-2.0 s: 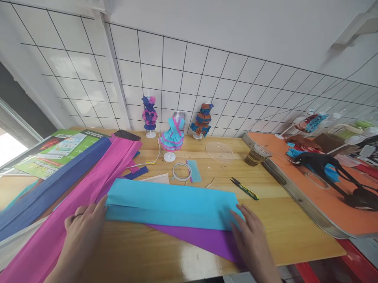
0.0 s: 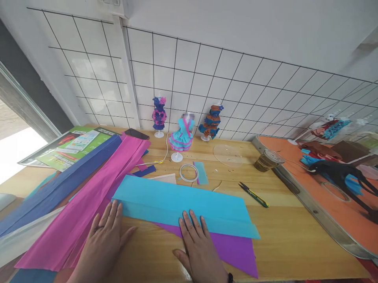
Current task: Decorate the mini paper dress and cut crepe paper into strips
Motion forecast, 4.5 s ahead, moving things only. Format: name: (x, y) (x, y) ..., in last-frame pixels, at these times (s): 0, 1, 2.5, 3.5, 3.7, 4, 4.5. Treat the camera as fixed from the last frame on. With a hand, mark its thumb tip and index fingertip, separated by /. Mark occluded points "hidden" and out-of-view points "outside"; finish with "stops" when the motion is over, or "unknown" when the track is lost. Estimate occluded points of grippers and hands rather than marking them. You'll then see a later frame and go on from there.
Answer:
turquoise crepe paper sheet: (180, 206) (177, 204) (180, 211) (185, 207) (177, 197) (177, 192) (176, 190)
left hand: (133, 229)/(121, 206) (166, 234)/(163, 205) (168, 234)/(169, 244) (152, 182)/(155, 175) (151, 160)/(155, 156) (158, 161)/(162, 160) (158, 174)/(154, 165)
right hand: (177, 249)/(178, 220) (233, 253)/(234, 227) (232, 208)/(222, 205) (226, 222)/(213, 217) (214, 214)/(203, 210) (201, 200)/(194, 197) (221, 195)/(216, 196)

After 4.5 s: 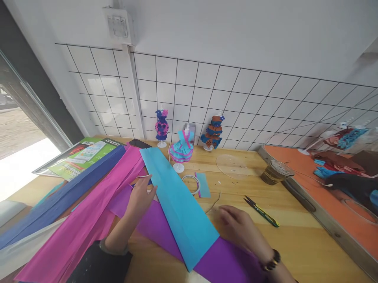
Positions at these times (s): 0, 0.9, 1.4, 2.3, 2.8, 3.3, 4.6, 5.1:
black and yellow snips: (262, 212) (250, 243) (216, 279) (216, 219) (208, 215) (208, 217) (214, 220) hidden
left hand: (158, 185)/(155, 176) (189, 242)/(186, 231) (188, 239)/(185, 235) (191, 230)/(184, 229) (166, 203)/(163, 200) (168, 207)/(169, 216) (168, 221)/(169, 218) (171, 226)/(172, 224)
right hand: (223, 211)/(218, 211) (254, 243)/(246, 237) (214, 281)/(210, 274) (209, 222)/(208, 217) (204, 218)/(202, 212) (204, 217)/(201, 212) (208, 219)/(205, 213) unknown

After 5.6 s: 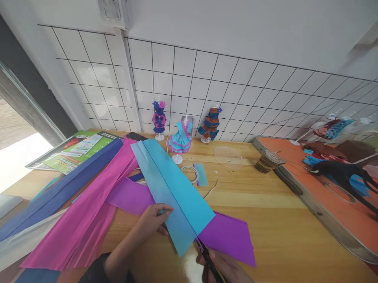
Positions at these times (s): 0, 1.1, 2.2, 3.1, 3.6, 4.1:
black and yellow snips: hidden (198, 261) (198, 260) (198, 255) (196, 253) (195, 252)
left hand: (174, 211)/(172, 210) (175, 217)/(173, 213) (173, 217)/(172, 213) (174, 221)/(172, 213) (174, 221)/(171, 213) (172, 224)/(171, 214)

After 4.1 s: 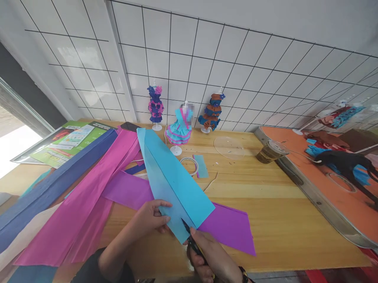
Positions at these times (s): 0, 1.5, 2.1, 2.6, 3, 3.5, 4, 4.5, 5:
turquoise crepe paper sheet: (170, 182) (169, 180) (167, 182) (168, 182) (167, 182) (167, 182) (166, 183) (166, 183) (164, 175)
black and yellow snips: (196, 244) (191, 242) (200, 245) (196, 236) (192, 240) (201, 246) (198, 248) (208, 190) (200, 181)
left hand: (172, 217)/(170, 207) (172, 218)/(170, 206) (172, 218)/(171, 207) (174, 216)/(172, 203) (173, 215)/(171, 202) (173, 217)/(171, 201) (173, 217)/(171, 202) (173, 215)/(172, 203) (171, 207)/(170, 199)
right hand: (191, 225)/(186, 243) (187, 221)/(184, 243) (197, 230)/(191, 250) (200, 244)/(193, 224) (196, 247)/(193, 231) (201, 241)/(191, 248) (198, 235)/(194, 261) (204, 197)/(208, 199) (198, 186)/(198, 187)

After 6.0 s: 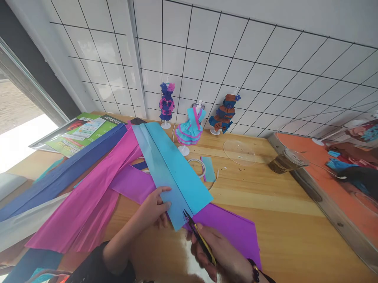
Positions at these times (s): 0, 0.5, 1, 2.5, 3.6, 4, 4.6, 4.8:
black and yellow snips: (200, 237) (196, 233) (188, 224) (186, 222) (185, 222) (186, 223) (182, 214) (182, 213)
right hand: (198, 220)/(191, 242) (192, 214)/(187, 239) (187, 207)/(181, 229) (186, 207)/(181, 228) (183, 207)/(182, 228) (184, 207)/(180, 230) (179, 200)/(177, 222) (178, 199)/(178, 222)

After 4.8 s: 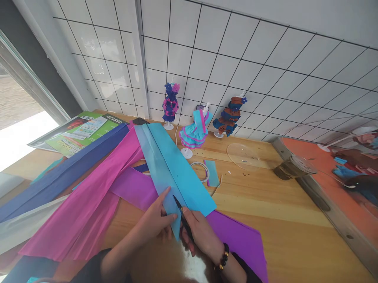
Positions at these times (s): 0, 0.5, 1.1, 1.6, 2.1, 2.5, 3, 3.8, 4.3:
black and yellow snips: (185, 221) (184, 219) (183, 219) (183, 219) (182, 219) (181, 215) (179, 211) stops
left hand: (179, 213)/(167, 190) (177, 214)/(167, 190) (179, 214)/(167, 190) (177, 209)/(166, 188) (167, 197)/(163, 181) stops
right hand: (181, 205)/(181, 230) (181, 205)/(182, 232) (180, 205)/(185, 236) (180, 204)/(184, 232) (180, 205)/(179, 230) (178, 202)/(179, 230) (175, 198)/(174, 224) (175, 199)/(175, 228) (175, 198)/(177, 228)

